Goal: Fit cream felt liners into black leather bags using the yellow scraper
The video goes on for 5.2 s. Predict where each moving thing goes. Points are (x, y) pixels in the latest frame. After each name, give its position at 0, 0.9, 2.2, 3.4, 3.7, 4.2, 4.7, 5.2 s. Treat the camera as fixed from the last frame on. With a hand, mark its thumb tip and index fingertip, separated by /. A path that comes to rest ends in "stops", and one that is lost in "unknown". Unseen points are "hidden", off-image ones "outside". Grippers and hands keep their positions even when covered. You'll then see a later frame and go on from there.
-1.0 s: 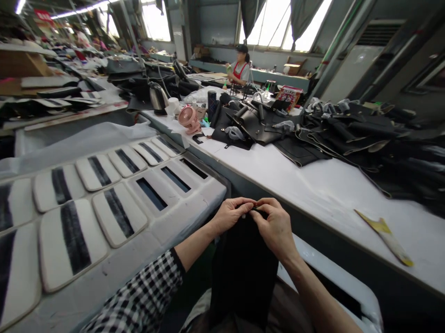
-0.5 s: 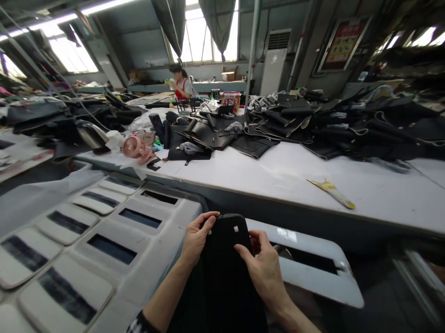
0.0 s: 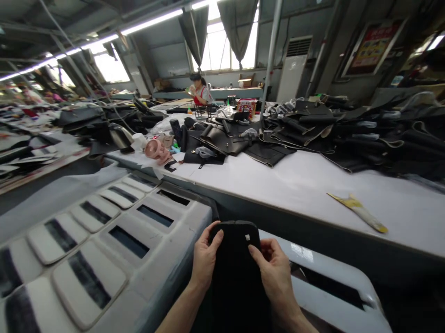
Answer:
black leather bag with metal studs: (236, 276) (236, 271) (215, 279) (188, 291) (193, 283) (204, 278) (215, 275) (208, 279)
left hand: (222, 233)/(220, 222) (216, 246)/(220, 237) (228, 259)/(243, 245) unknown
right hand: (251, 244)/(257, 248) (251, 240)/(257, 243) (226, 249)/(229, 261) (210, 254)/(211, 242) (211, 255)/(215, 244) (220, 242)/(219, 244) (227, 244)/(229, 242) (219, 240)/(219, 218)

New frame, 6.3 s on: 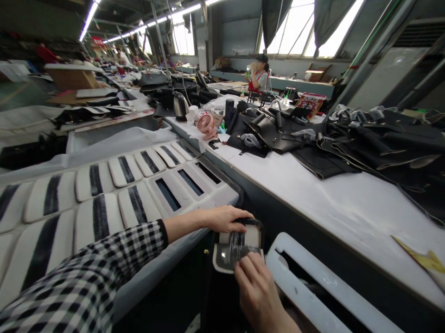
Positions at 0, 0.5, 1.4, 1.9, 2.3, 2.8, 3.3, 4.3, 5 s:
black leather bag with metal studs: (233, 273) (237, 285) (238, 299) (242, 281) (240, 268) (239, 263) (234, 259) (239, 253) (240, 255)
left hand: (248, 234)/(261, 224) (253, 245)/(260, 222) (251, 255)/(261, 221) (250, 227)/(255, 218) (232, 202)/(245, 214) (219, 199)/(239, 212) (223, 229)/(221, 218) (222, 226)/(227, 215) (237, 240)/(230, 213)
right hand: (247, 267)/(237, 276) (234, 318)/(228, 318) outside (262, 267)/(264, 262) (262, 258)/(267, 268) (261, 254)/(260, 258) (258, 251)/(261, 260) (263, 232)/(263, 243) (254, 230)/(257, 222)

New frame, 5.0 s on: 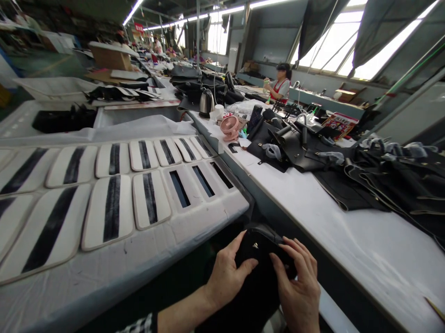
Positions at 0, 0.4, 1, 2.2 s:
left hand: (255, 262)/(251, 230) (256, 265)/(254, 232) (256, 253)/(259, 235) (254, 246)/(251, 238)
right hand: (277, 256)/(281, 248) (273, 281)/(273, 284) (279, 247)/(282, 252) (287, 269)/(286, 282)

